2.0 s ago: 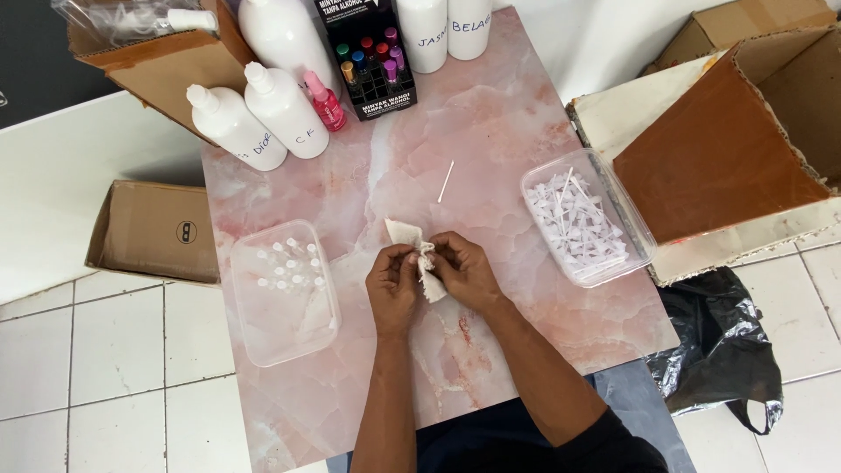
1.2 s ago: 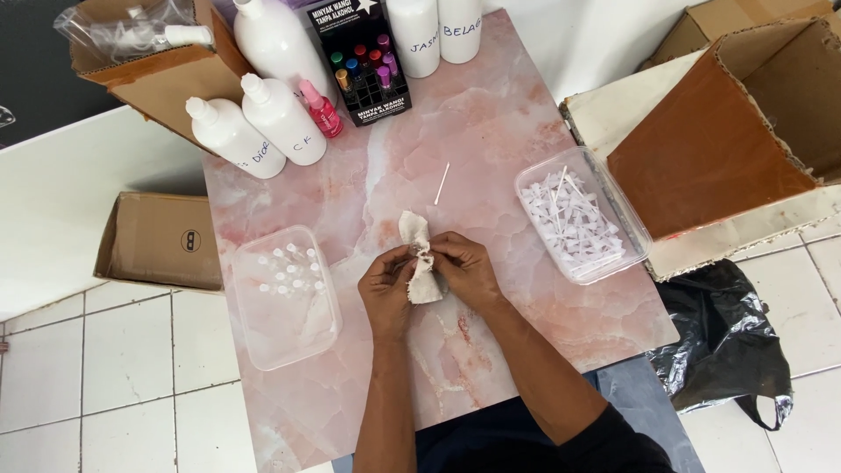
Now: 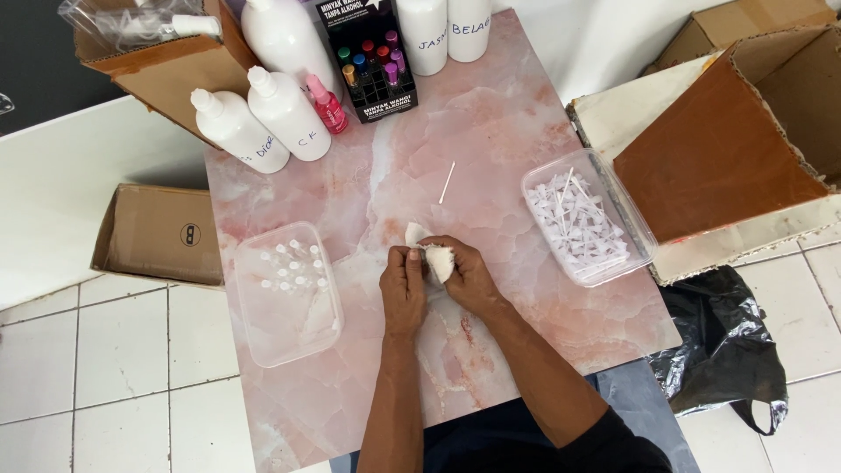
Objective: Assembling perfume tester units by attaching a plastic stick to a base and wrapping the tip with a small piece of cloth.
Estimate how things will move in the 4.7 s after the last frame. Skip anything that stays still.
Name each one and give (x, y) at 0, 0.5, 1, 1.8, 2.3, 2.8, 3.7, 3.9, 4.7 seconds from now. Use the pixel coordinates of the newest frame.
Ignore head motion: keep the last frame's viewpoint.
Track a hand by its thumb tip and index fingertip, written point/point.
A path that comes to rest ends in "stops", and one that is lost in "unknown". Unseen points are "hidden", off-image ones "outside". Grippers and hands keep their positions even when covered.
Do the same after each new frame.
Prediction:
small cream cloth: (431, 255) (431, 277) (428, 267) (427, 267) (426, 262) (427, 266) (430, 260) (422, 263) (430, 273)
left hand: (410, 251)/(420, 262) (407, 247)/(417, 273) (406, 253)/(408, 247) (419, 261)/(405, 241) (418, 258)/(411, 244) (425, 261)/(414, 248) (405, 255)/(402, 235) (409, 256)/(405, 242) (407, 255)/(408, 250)
right hand: (439, 262)/(419, 245) (423, 266)/(418, 253) (425, 261)/(425, 243) (427, 264)/(422, 246) (424, 259)/(424, 249) (428, 257)/(423, 252) (440, 246)/(431, 239) (428, 257)/(420, 246) (426, 265)/(428, 251)

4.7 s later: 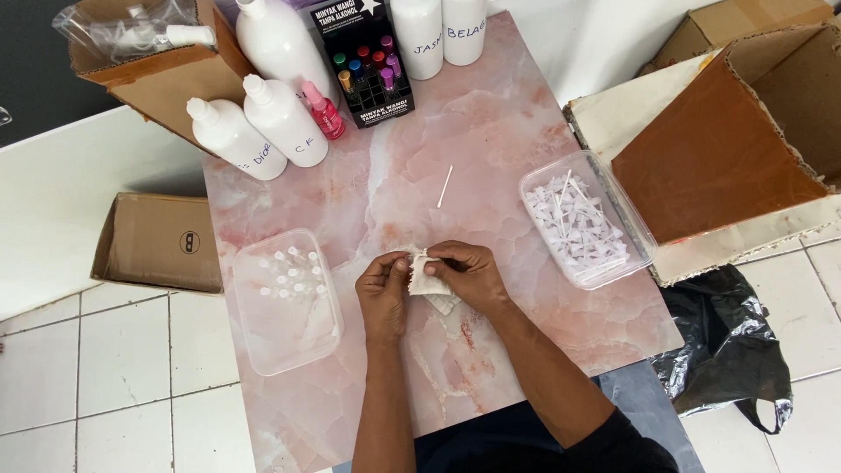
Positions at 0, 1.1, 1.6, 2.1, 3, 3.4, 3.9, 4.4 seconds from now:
small cream cloth: (428, 277) (430, 272) (428, 265) (413, 254) (414, 313) (417, 273) (415, 279) (413, 280)
left hand: (406, 259)/(406, 254) (426, 262)/(417, 247) (435, 268)/(424, 261) (422, 263)/(410, 254) (422, 272)/(415, 253) (424, 271)/(412, 251) (417, 263)/(409, 252) (406, 257)/(409, 253)
right hand: (424, 268)/(426, 254) (437, 249)/(426, 233) (426, 256)/(428, 258) (411, 279)/(420, 245) (403, 254)/(402, 250) (433, 231)/(437, 225) (424, 255)/(420, 247) (424, 257)/(421, 256)

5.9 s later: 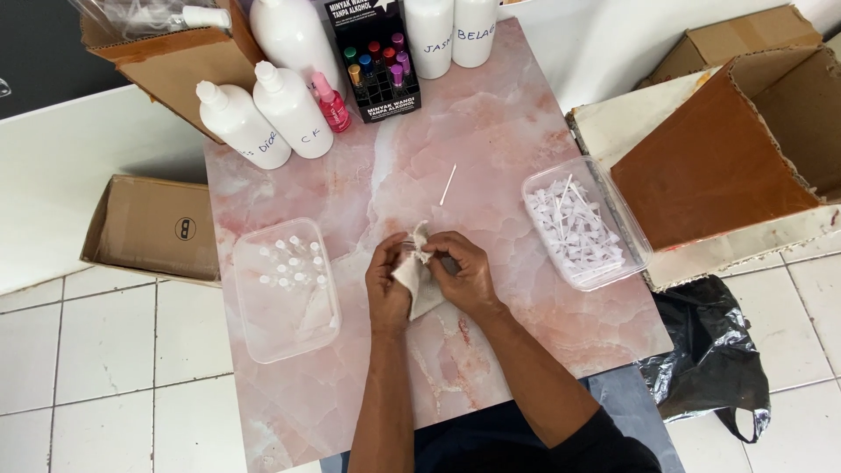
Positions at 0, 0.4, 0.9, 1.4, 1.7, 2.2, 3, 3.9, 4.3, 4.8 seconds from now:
left hand: (406, 253)/(407, 237) (407, 251)/(408, 241) (420, 262)/(403, 239) (427, 260)/(412, 241) (424, 259)/(411, 240) (415, 255)/(407, 248) (415, 255)/(411, 245) (406, 259)/(408, 254) (411, 257)/(411, 255) (418, 260)/(412, 249)

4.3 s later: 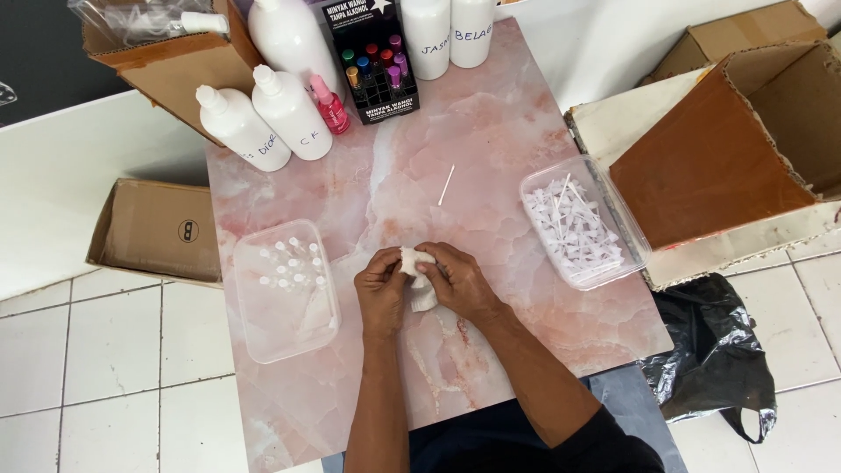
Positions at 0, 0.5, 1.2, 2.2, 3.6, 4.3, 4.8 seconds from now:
thin white plastic stick: (447, 185) (447, 185) (447, 185) (436, 205) (407, 237) (412, 244) (412, 246)
small clear tester vial: hidden hidden (385, 265) (407, 255) (394, 248) stops
left hand: (409, 258)/(409, 255) (416, 260)/(411, 250) (370, 266)/(375, 252) (409, 258)/(404, 242) (395, 254)/(389, 242) (402, 255)/(402, 240) (409, 254)/(397, 239)
right hand: (420, 262)/(414, 250) (422, 262)/(416, 247) (440, 245)/(442, 238) (454, 215)/(452, 212) (417, 262)/(418, 254) (426, 237)/(421, 231) (431, 243)/(426, 241)

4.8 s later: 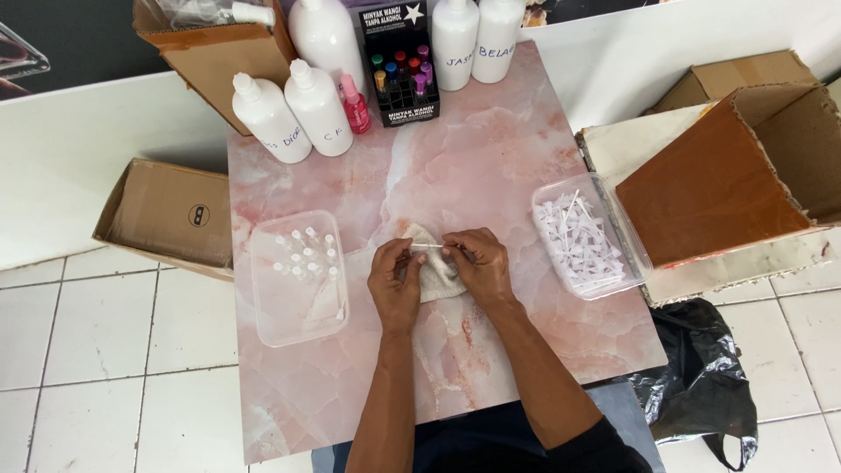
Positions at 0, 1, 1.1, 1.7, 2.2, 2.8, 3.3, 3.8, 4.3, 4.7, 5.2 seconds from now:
thin white plastic stick: (428, 246) (422, 254) (420, 255) (413, 249) (420, 254) (418, 253) (414, 252) (421, 261) (428, 268) (432, 273) (434, 271)
small clear tester vial: (413, 251) (408, 254) (406, 255) (402, 249) (407, 255) (406, 256) (401, 252) (407, 262) (415, 270) stops
left hand: (423, 254)/(412, 238) (415, 257)/(406, 245) (413, 258)/(404, 246) (402, 254)/(397, 240) (409, 259)/(403, 243) (410, 257)/(402, 245) (404, 256)/(398, 240) (412, 270)/(407, 252) (417, 278)/(411, 264) (422, 282)/(415, 267) (418, 276)/(416, 261)
right hand: (445, 245)/(440, 242) (439, 252)/(437, 254) (439, 251)/(435, 253) (435, 249)/(424, 250) (438, 248)/(431, 248) (435, 250)/(429, 251) (435, 250)/(426, 246) (448, 255)/(436, 251) (449, 265)/(442, 265) stops

